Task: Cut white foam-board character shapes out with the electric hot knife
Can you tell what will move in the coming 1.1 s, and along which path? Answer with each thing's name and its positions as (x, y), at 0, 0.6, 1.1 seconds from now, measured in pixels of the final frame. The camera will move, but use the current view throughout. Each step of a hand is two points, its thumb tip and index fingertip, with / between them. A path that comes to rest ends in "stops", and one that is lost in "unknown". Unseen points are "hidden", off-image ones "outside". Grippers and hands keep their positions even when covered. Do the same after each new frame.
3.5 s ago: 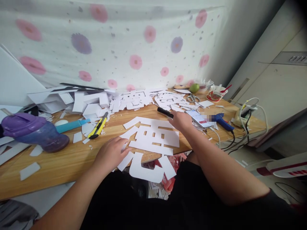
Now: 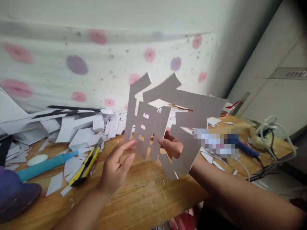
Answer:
white foam-board Chinese character: (161, 127) (153, 138) (149, 145)
left hand: (133, 153)/(135, 142) (134, 166)/(141, 161) (142, 163)/(146, 152)
right hand: (157, 140)/(149, 134) (171, 147)/(162, 143) (162, 158)/(155, 149)

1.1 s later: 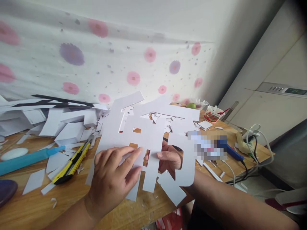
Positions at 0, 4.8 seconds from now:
right hand: (156, 157)/(149, 148) (164, 149)/(158, 148)

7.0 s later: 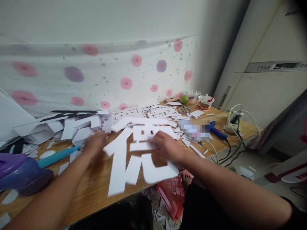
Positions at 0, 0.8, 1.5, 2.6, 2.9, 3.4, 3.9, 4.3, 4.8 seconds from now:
white foam-board Chinese character: (140, 144) (134, 155) (127, 158) stops
black cutting knife: hidden (160, 132) (151, 120) (168, 124) (168, 127) (162, 127) (157, 137) (156, 141) (155, 141)
left hand: (111, 130)/(111, 129) (136, 173)/(139, 157) (139, 169)/(143, 155) (143, 168)/(149, 158) (142, 165)/(148, 150) (146, 161)/(150, 146) (148, 164)/(152, 148) (147, 163)/(151, 148) (147, 163)/(149, 147)
right hand: (154, 148)/(150, 143) (164, 135)/(162, 132) (149, 128)/(156, 125) (163, 128)/(166, 125) (164, 129)/(165, 124) (158, 130)/(160, 125) (153, 140)/(151, 133) (153, 143)/(150, 135) (153, 143)/(150, 136)

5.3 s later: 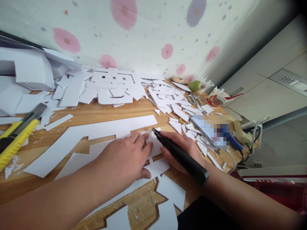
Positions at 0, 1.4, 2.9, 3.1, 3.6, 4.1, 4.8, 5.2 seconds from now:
black cutting knife: (181, 156) (190, 172) (207, 194) (237, 193) (182, 147) (182, 147) (178, 146) (181, 147)
left hand: (143, 171)/(148, 145) (142, 168)/(148, 143) (143, 166)/(148, 145) (144, 167)/(147, 145) (146, 171)/(149, 144) (145, 171)/(149, 144) (140, 164)/(148, 142) (143, 168)/(150, 145)
right hand: (164, 147)/(160, 136) (172, 159)/(165, 147) (182, 179)/(174, 165) (190, 170)/(187, 152) (163, 142)/(160, 130) stops

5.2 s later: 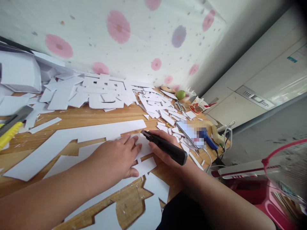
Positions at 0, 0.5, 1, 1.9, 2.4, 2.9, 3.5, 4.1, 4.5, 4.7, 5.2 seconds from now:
white foam-board Chinese character: (94, 166) (94, 166) (94, 166) (94, 166) (94, 166) (94, 166) (94, 166) (101, 160) (104, 160) (109, 162) (107, 165)
black cutting knife: (166, 147) (164, 150) (162, 152) (176, 175) (175, 183) (178, 173) (184, 170) (172, 152) (176, 160) (176, 167) hidden
left hand: (132, 169)/(139, 147) (133, 170)/(138, 147) (134, 169)/(138, 147) (133, 168)/(137, 147) (127, 164)/(135, 144) (131, 160)/(135, 143) (134, 161)/(136, 140) (132, 159)/(136, 138) (135, 156)/(139, 137) (135, 158)/(139, 136) (132, 160)/(143, 135)
right hand: (151, 144)/(148, 134) (149, 146)/(146, 135) (149, 148)/(145, 138) (160, 167)/(154, 154) (160, 177)/(155, 160) (163, 174)/(157, 156) (166, 173)/(163, 158) (166, 147)/(159, 141) (163, 140)/(158, 132) (161, 133)/(155, 128) (160, 129)/(154, 132)

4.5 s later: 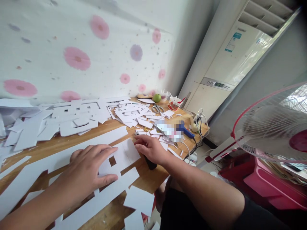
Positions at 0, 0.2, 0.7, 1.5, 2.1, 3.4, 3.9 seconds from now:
white foam-board Chinese character: (77, 181) (76, 181) (70, 184) (63, 190) (60, 181) (73, 179) (90, 184)
black cutting knife: (149, 160) (149, 166) hidden hidden hidden (144, 141) (135, 145)
small white foam-board offcut: hidden hidden (130, 149) (128, 149) (135, 140) hidden hidden
left hand: (113, 169)/(116, 150) (113, 171)/(115, 150) (108, 173)/(116, 148) (108, 171)/(117, 147) (104, 167)/(111, 147) (101, 171)/(110, 148) (98, 184)/(119, 150)
right hand: (136, 146)/(132, 140) (129, 141)/(128, 138) (125, 138)/(125, 142) (123, 137)/(124, 144) (133, 130)/(133, 136) (145, 149)/(139, 145) (130, 148)/(134, 147)

